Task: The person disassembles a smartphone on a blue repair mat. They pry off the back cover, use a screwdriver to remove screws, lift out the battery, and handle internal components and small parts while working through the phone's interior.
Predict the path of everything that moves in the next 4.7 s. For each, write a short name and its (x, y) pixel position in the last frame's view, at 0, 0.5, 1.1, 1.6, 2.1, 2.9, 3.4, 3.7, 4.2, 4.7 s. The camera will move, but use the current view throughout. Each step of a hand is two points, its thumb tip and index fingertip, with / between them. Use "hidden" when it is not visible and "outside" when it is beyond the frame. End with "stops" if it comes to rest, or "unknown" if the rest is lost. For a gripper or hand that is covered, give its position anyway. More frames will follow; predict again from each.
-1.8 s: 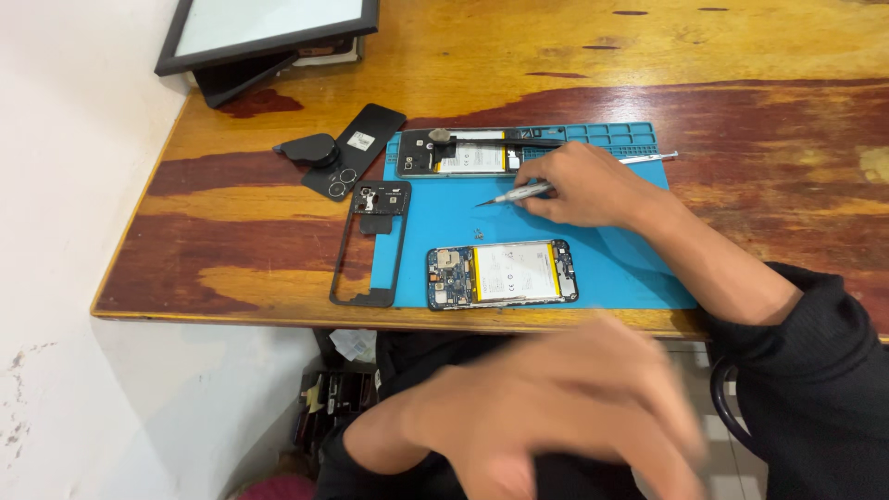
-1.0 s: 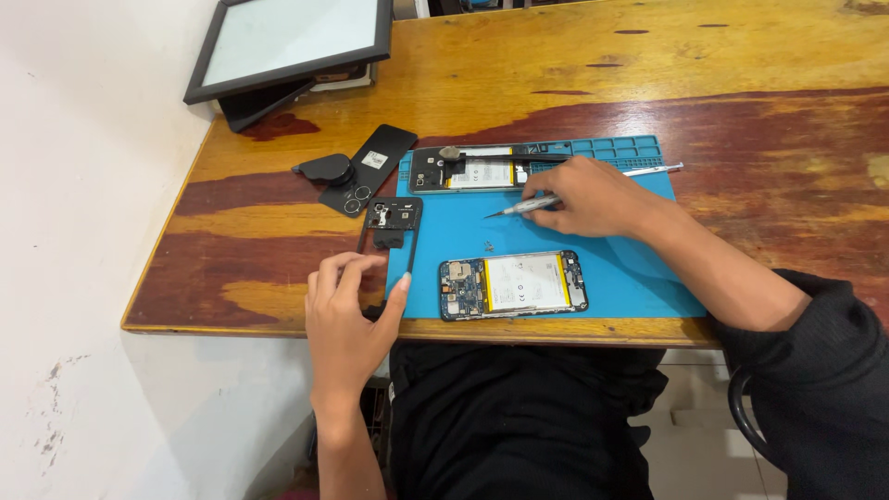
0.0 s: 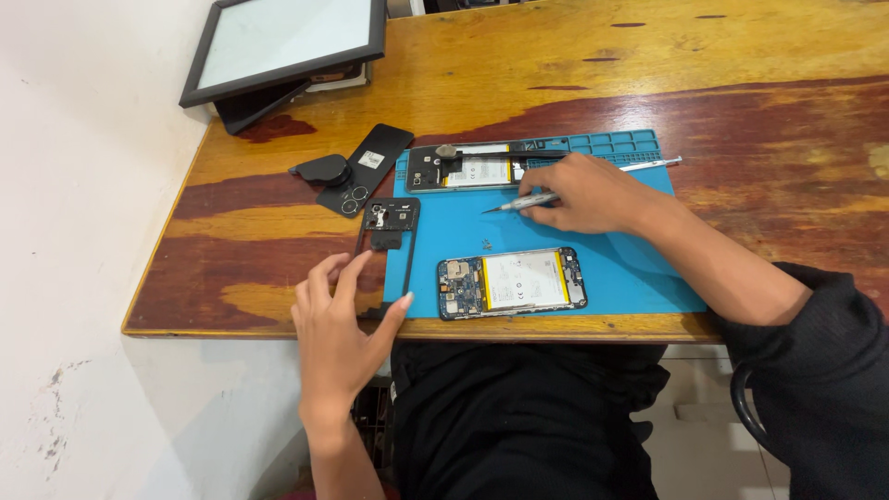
black phone midframe: (383, 257) (385, 265) (508, 219) (554, 233) (543, 269) (524, 194) (520, 205) (522, 231) (530, 271) (531, 282)
silver precision screwdriver: (531, 201) (529, 191) (538, 150) (537, 170) (516, 209) (554, 143) (551, 151) (541, 179) (535, 211) (546, 205)
left hand: (406, 297)/(371, 255) (419, 324)/(391, 302) (561, 293)/(526, 270) (522, 306)/(461, 215) (504, 316)/(470, 231) (500, 327)/(468, 263) (503, 319)/(475, 270) (497, 314)/(424, 243) (492, 316)/(450, 230) (494, 323)/(462, 245)
right hand: (534, 215)/(527, 201) (524, 205)/(535, 197) (512, 211)/(534, 180) (525, 209)/(543, 192) (509, 245)/(524, 227) (543, 168)/(560, 162) (534, 176)/(559, 173) (529, 199)/(552, 195) (526, 245)/(562, 225) (549, 265)/(566, 231)

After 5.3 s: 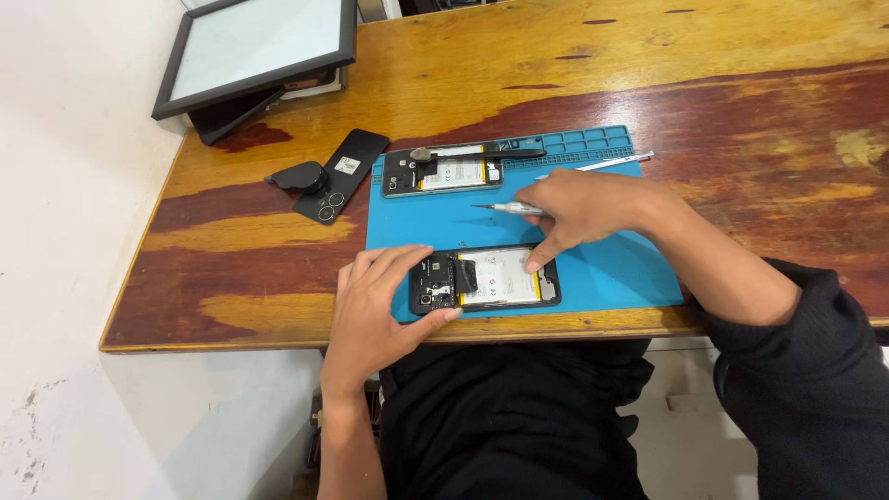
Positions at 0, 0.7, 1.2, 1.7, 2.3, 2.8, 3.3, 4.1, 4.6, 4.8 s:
black phone midframe: (485, 279) (486, 275) (490, 271) (481, 256) (432, 215) (426, 214) (436, 208) (443, 208) (442, 214) (442, 216)
opened smartphone with white battery and exposed circuit board: (485, 281) (486, 275) (490, 271) (482, 256) (432, 215) (426, 214) (436, 208) (443, 208) (442, 214) (442, 216)
silver precision screwdriver: (520, 208) (511, 214) (506, 217) (521, 176) (530, 146) (529, 151) (536, 143) (529, 154) (517, 164) (519, 166)
left hand: (457, 313)/(427, 251) (457, 316)/(431, 241) (459, 321)/(435, 242) (447, 281)/(406, 210) (391, 241)/(397, 225) (419, 253)/(379, 216) (426, 262)/(403, 224) (429, 263)/(418, 229) (435, 261)/(414, 222) (436, 260)/(398, 211)
right hand: (534, 275)/(547, 227) (526, 283)/(536, 229) (537, 299)/(523, 225) (492, 220)/(540, 197) (500, 189)/(521, 175) (498, 192)/(520, 179) (504, 172)/(526, 169) (488, 211)/(519, 174) (483, 220)/(514, 186) (483, 226)/(505, 184)

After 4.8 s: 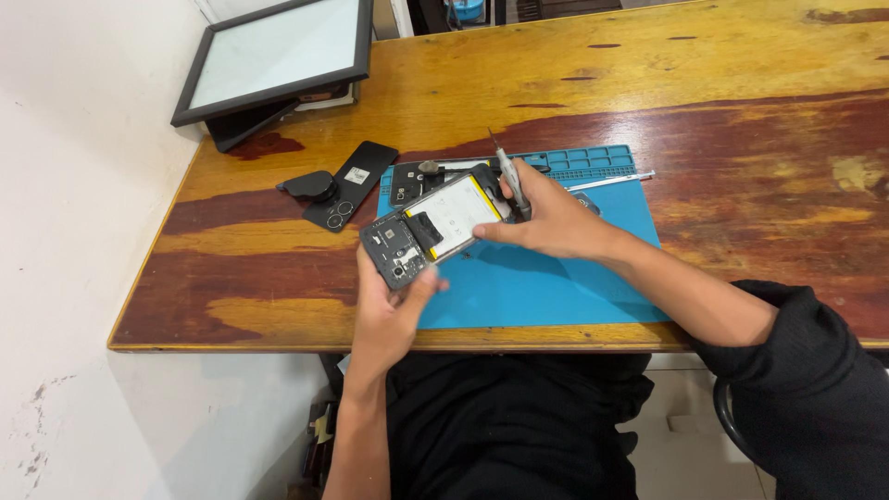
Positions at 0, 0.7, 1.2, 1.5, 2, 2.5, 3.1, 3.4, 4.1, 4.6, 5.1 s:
black phone midframe: (436, 224) (418, 260) (425, 253) (429, 248) (455, 203) (491, 201) (489, 210) (488, 189) (494, 202) (474, 182) (431, 253)
opened smartphone with white battery and exposed circuit board: (436, 224) (418, 263) (424, 268) (425, 267) (422, 264) (402, 260) (370, 261) (372, 262) (368, 265) (400, 263) (421, 270)
silver precision screwdriver: (511, 178) (491, 209) (489, 202) (495, 197) (518, 165) (526, 157) (531, 157) (542, 152) (541, 154) (559, 139) (510, 207)
left hand: (429, 267)/(394, 218) (404, 281)/(378, 224) (404, 277)/(398, 228) (404, 278)/(402, 230) (401, 273)/(390, 223) (361, 256)/(370, 222) (310, 264)/(351, 226) (309, 264)/(352, 226) (303, 267)/(341, 227) (365, 267)/(366, 223) (397, 297)/(388, 237)
right hand: (476, 234)/(498, 195) (472, 293)/(493, 232) (471, 291)/(477, 211) (477, 283)/(491, 215) (497, 247)/(519, 184) (535, 213)/(537, 159) (533, 199)/(543, 171) (532, 182)/(551, 162) (529, 191)/(552, 170) (525, 171)/(563, 168) (479, 231)/(518, 231)

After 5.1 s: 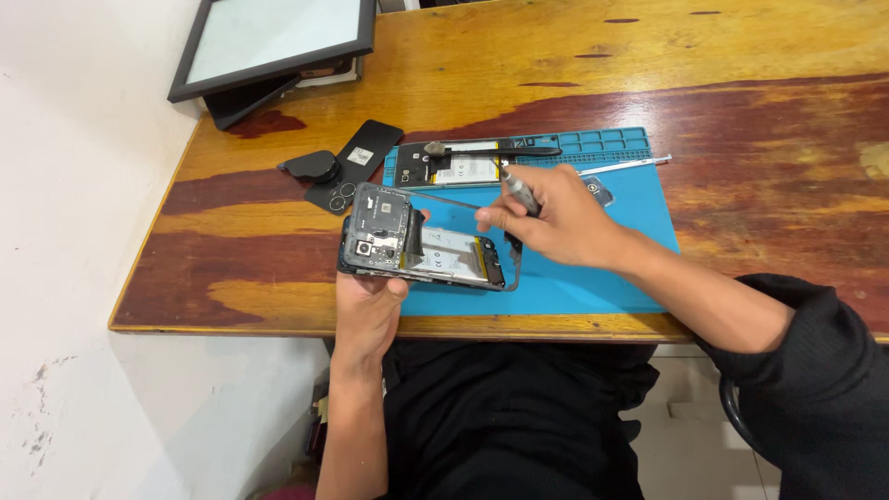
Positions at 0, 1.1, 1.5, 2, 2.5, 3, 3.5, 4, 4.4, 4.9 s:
black phone midframe: (433, 237) (425, 257) (419, 257) (408, 245) (421, 239) (415, 232) (435, 229) (439, 230) (454, 236) (460, 228)
opened smartphone with white battery and exposed circuit board: (422, 256) (424, 262) (420, 263) (410, 248) (421, 241) (415, 232) (435, 229) (439, 230) (454, 236) (460, 228)
silver precision screwdriver: (518, 190) (487, 228) (487, 222) (494, 207) (499, 195) (511, 175) (523, 165) (533, 148) (539, 148) (541, 140)
left hand: (397, 284)/(388, 220) (404, 293)/(398, 233) (400, 294)/(386, 224) (396, 266)/(372, 218) (358, 246)/(372, 205) (367, 245)/(363, 199) (405, 251)/(400, 235) (356, 240)/(399, 230) (364, 240)/(416, 238) (434, 278)/(385, 206)
right hand: (484, 216)/(526, 216) (466, 242)/(498, 235) (459, 240)/(491, 233) (464, 287)/(495, 227) (473, 280)/(487, 206) (481, 207)/(506, 202) (494, 181)/(520, 190) (498, 168)/(526, 178) (501, 163)/(532, 178) (506, 158)/(535, 171)

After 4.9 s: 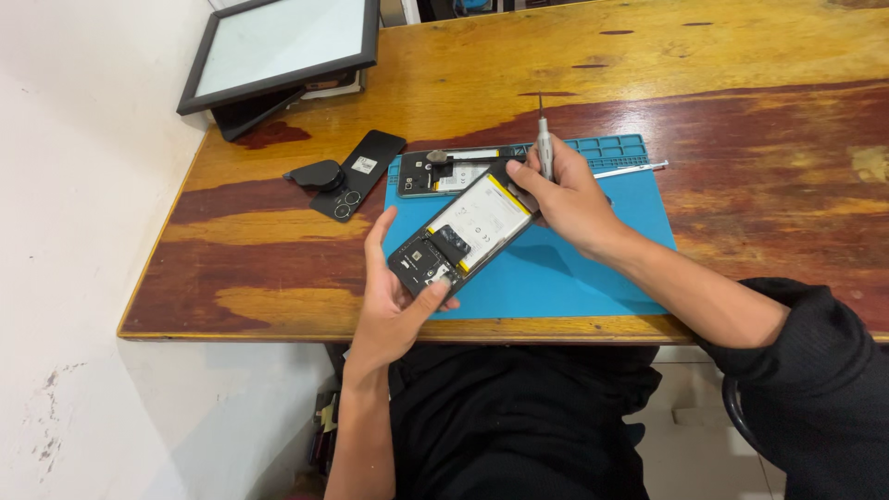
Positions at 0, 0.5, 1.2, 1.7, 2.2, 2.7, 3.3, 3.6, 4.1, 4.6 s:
black phone midframe: (467, 231) (438, 246) (434, 257) (452, 242) (447, 264) (451, 252) (448, 246) (452, 241) (447, 244) (415, 239)
opened smartphone with white battery and exposed circuit board: (467, 231) (438, 243) (434, 253) (452, 240) (447, 261) (451, 251) (448, 245) (452, 239) (447, 241) (415, 239)
silver precision screwdriver: (545, 144) (519, 192) (532, 254) (537, 274) (525, 291) (544, 261) (556, 244) (558, 235) (557, 246) (536, 235)
left hand: (442, 279)/(393, 210) (390, 292)/(394, 266) (373, 276)/(376, 266) (428, 269)/(383, 246) (429, 271)/(424, 263) (400, 266)/(394, 262) (387, 275)/(382, 263) (395, 272)/(388, 262) (398, 286)/(388, 249) (324, 254)/(380, 239)
right hand: (511, 162)/(539, 175) (491, 220)/(501, 194) (492, 253)/(481, 227) (490, 251)/(486, 231) (480, 272)/(473, 250) (489, 249)/(489, 229) (501, 227)/(502, 213) (503, 217)/(502, 205) (502, 222)/(502, 209) (487, 228)/(476, 202)

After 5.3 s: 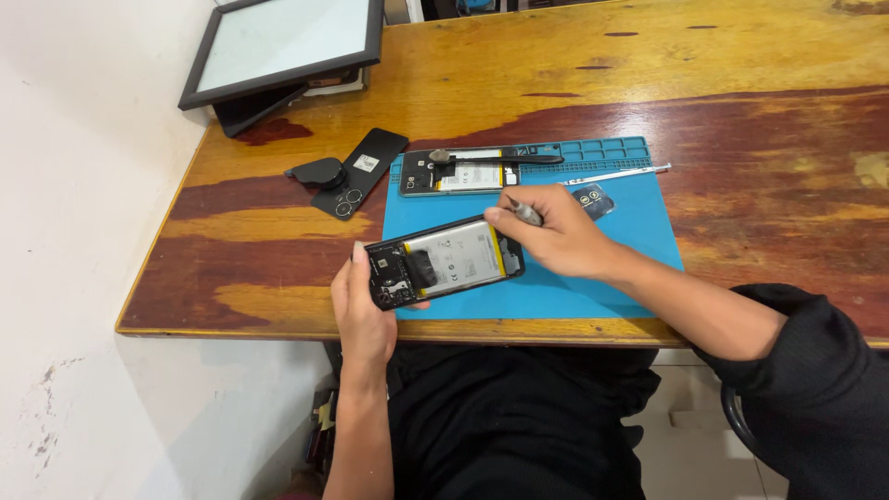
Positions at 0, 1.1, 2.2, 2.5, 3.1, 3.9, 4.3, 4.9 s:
black phone midframe: (443, 260) (435, 284) (512, 284) (512, 286) (503, 285) (479, 288) stops
opened smartphone with white battery and exposed circuit board: (443, 260) (435, 285) (512, 284) (512, 286) (503, 285) (479, 288) stops
silver precision screwdriver: (526, 212) (505, 249) (545, 228) (543, 237) (533, 245) (520, 263) (542, 253) (534, 264)
left hand: (355, 248)/(395, 250) (401, 264)/(403, 286) (501, 323)/(467, 254) (498, 325)/(466, 259) (486, 321)/(455, 257) (465, 326)/(438, 255) (438, 333)/(425, 257) (454, 345)/(446, 260)
right hand: (490, 215)/(506, 236) (477, 265)/(485, 260) (534, 253)/(545, 252) (538, 263)/(543, 249) (550, 313)/(530, 242) (542, 321)/(514, 258) (551, 311)/(535, 256) (534, 301)/(539, 263)

